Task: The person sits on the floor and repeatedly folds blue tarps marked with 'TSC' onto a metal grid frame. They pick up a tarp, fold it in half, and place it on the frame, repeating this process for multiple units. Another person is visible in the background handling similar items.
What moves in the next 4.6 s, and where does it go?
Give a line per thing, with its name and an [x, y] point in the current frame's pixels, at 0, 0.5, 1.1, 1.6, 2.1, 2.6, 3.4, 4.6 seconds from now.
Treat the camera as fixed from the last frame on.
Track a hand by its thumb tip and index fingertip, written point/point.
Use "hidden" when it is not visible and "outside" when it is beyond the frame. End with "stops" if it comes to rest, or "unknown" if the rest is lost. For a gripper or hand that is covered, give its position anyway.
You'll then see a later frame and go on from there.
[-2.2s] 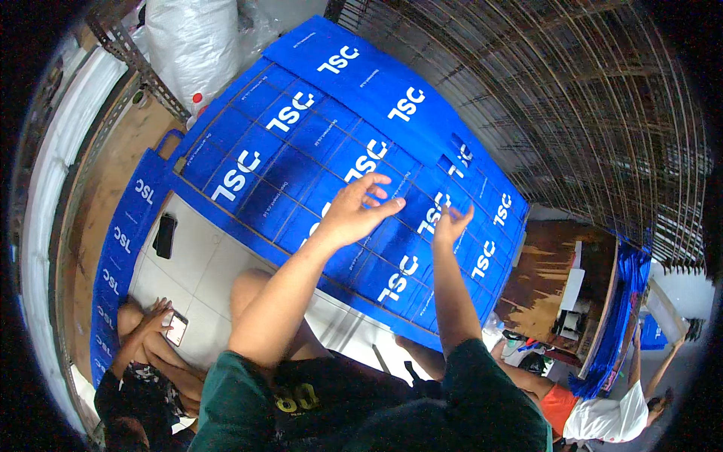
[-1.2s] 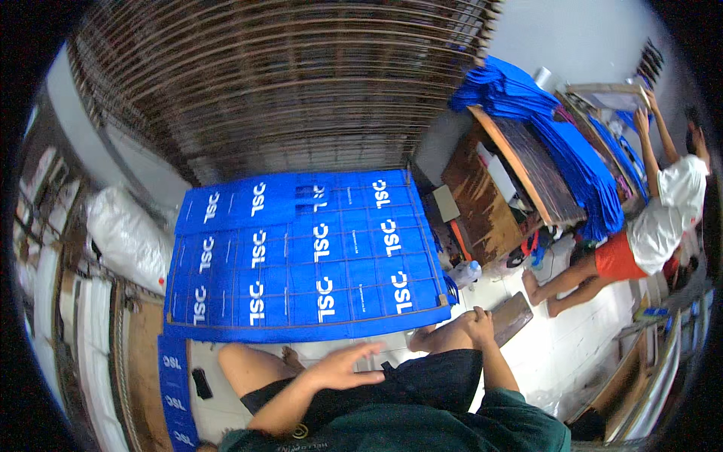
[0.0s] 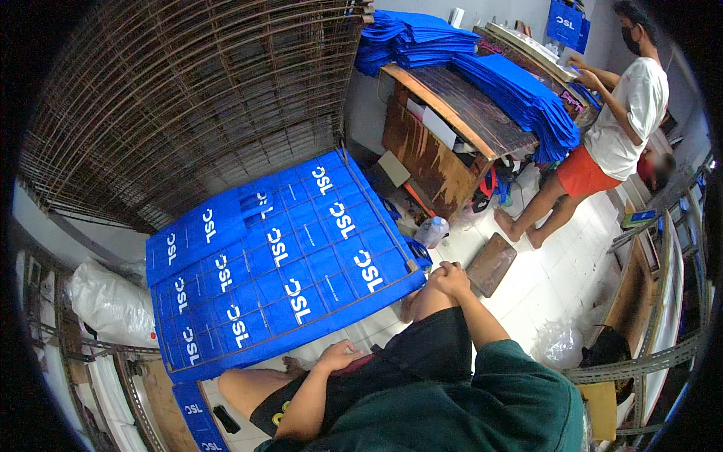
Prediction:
left hand: [363, 355]/[351, 353] [365, 354]/[353, 352] [364, 354]/[354, 350] [369, 353]/[358, 347] [367, 353]/[356, 344] [360, 356]/[348, 345] [344, 353]/[332, 345] [365, 329]/[355, 320]
right hand: [438, 276]/[442, 264] [441, 274]/[445, 263] [440, 275]/[444, 263] [438, 274]/[447, 262] [439, 275]/[445, 264] [436, 267]/[444, 259] [563, 95]/[549, 100] [555, 104]/[541, 109]

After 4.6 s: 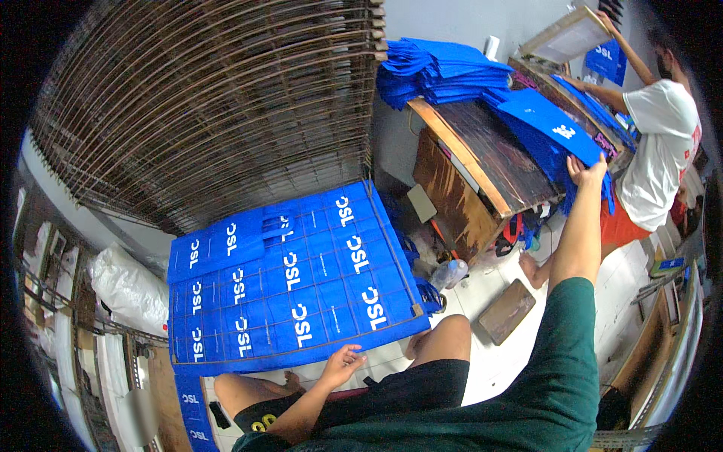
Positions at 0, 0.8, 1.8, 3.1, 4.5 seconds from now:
blue bag with white logo: [550, 127] [504, 161] [320, 324] [290, 220] [288, 219]
left hand: [365, 361]/[359, 350] [393, 328]/[417, 337] [312, 342]/[314, 326] [269, 300]/[264, 291] [270, 299]/[264, 288]
right hand: [601, 150]/[587, 153] [592, 157]/[592, 140] [441, 303]/[439, 287] [351, 220]/[355, 213] [347, 226]/[364, 207]

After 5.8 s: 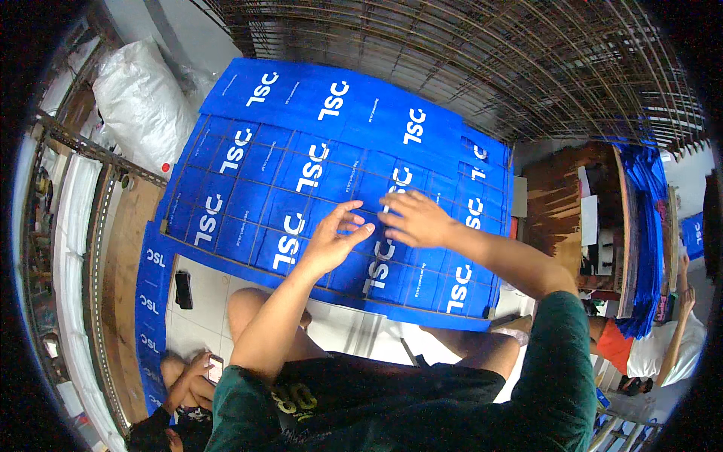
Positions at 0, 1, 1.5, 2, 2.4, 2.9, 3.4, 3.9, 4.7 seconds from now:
blue bag with white logo: hidden hidden hidden hidden hidden hidden [660, 282] [661, 293] [487, 299]
left hand: [372, 230]/[361, 206] [412, 384]/[422, 348] [413, 365]/[407, 343] unknown
right hand: [390, 233]/[383, 214] [490, 369]/[499, 357] [481, 372]/[486, 363] [479, 378]/[486, 365] [479, 378]/[486, 366] [605, 326]/[606, 316] [658, 320]/[650, 296] [664, 311]/[669, 302] [538, 307]/[544, 292]

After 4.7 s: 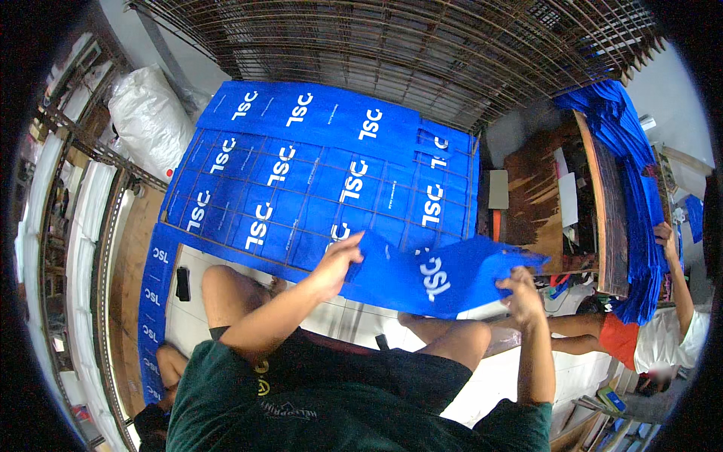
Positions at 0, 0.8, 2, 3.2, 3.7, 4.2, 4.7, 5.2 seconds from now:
blue bag with white logo: [435, 275] [431, 153] [434, 152] [439, 148] stops
left hand: [361, 259]/[371, 234] [250, 320]/[236, 298] [247, 307]/[234, 292] [261, 324]/[252, 313] [260, 329]/[254, 319] [264, 326]/[254, 317] [266, 325]/[255, 315] [362, 345]/[357, 320]
right hand: [499, 285]/[507, 269] [479, 187]/[484, 179] [479, 189]/[485, 182] [481, 319]/[484, 319] stops

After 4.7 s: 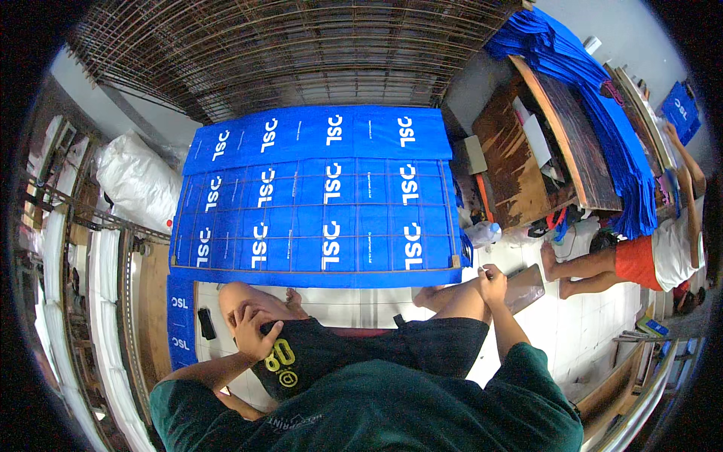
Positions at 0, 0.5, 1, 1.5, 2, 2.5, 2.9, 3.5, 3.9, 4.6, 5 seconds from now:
blue bag with white logo: hidden hidden hidden hidden hidden hidden hidden [606, 130] [610, 122] [405, 201] [309, 198]
left hand: [282, 326]/[271, 321] [373, 323]/[364, 304] [376, 326]/[361, 321] [375, 327]/[358, 324] [375, 327]/[360, 320] [371, 329]/[362, 321] [367, 317]/[355, 312] [370, 316]/[359, 315] [431, 319]/[423, 310] [285, 238]/[316, 232] [247, 203]/[247, 199]
right hand: [481, 269]/[486, 267] [481, 274]/[486, 270] [475, 274]/[480, 271] [474, 274]/[479, 270] [471, 274]/[480, 271] [467, 275]/[490, 264] [617, 235]/[605, 205] [633, 175]/[637, 183] [645, 165]/[652, 160] [412, 233]/[430, 183] [338, 242]/[366, 192]

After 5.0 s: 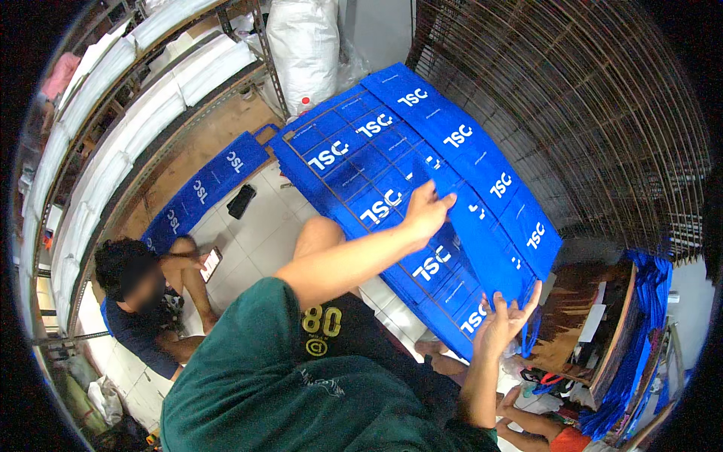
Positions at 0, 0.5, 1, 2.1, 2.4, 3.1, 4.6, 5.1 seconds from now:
blue bag with white logo: [480, 232] [416, 81] [372, 123] [374, 124] [374, 123] [384, 123] stops
left hand: [458, 195]/[457, 190] [387, 70]/[375, 60] [338, 128]/[319, 116] [343, 130]/[324, 118] [343, 130]/[324, 116] [297, 208]/[293, 201] [394, 337]/[395, 320] [391, 331]/[392, 316]
right hand: [500, 295]/[538, 282] [481, 186]/[501, 197] [433, 179]/[449, 181] [434, 185]/[448, 187] [436, 184]/[449, 186] [518, 300]/[525, 304] [584, 370]/[596, 376] [614, 436]/[614, 414]

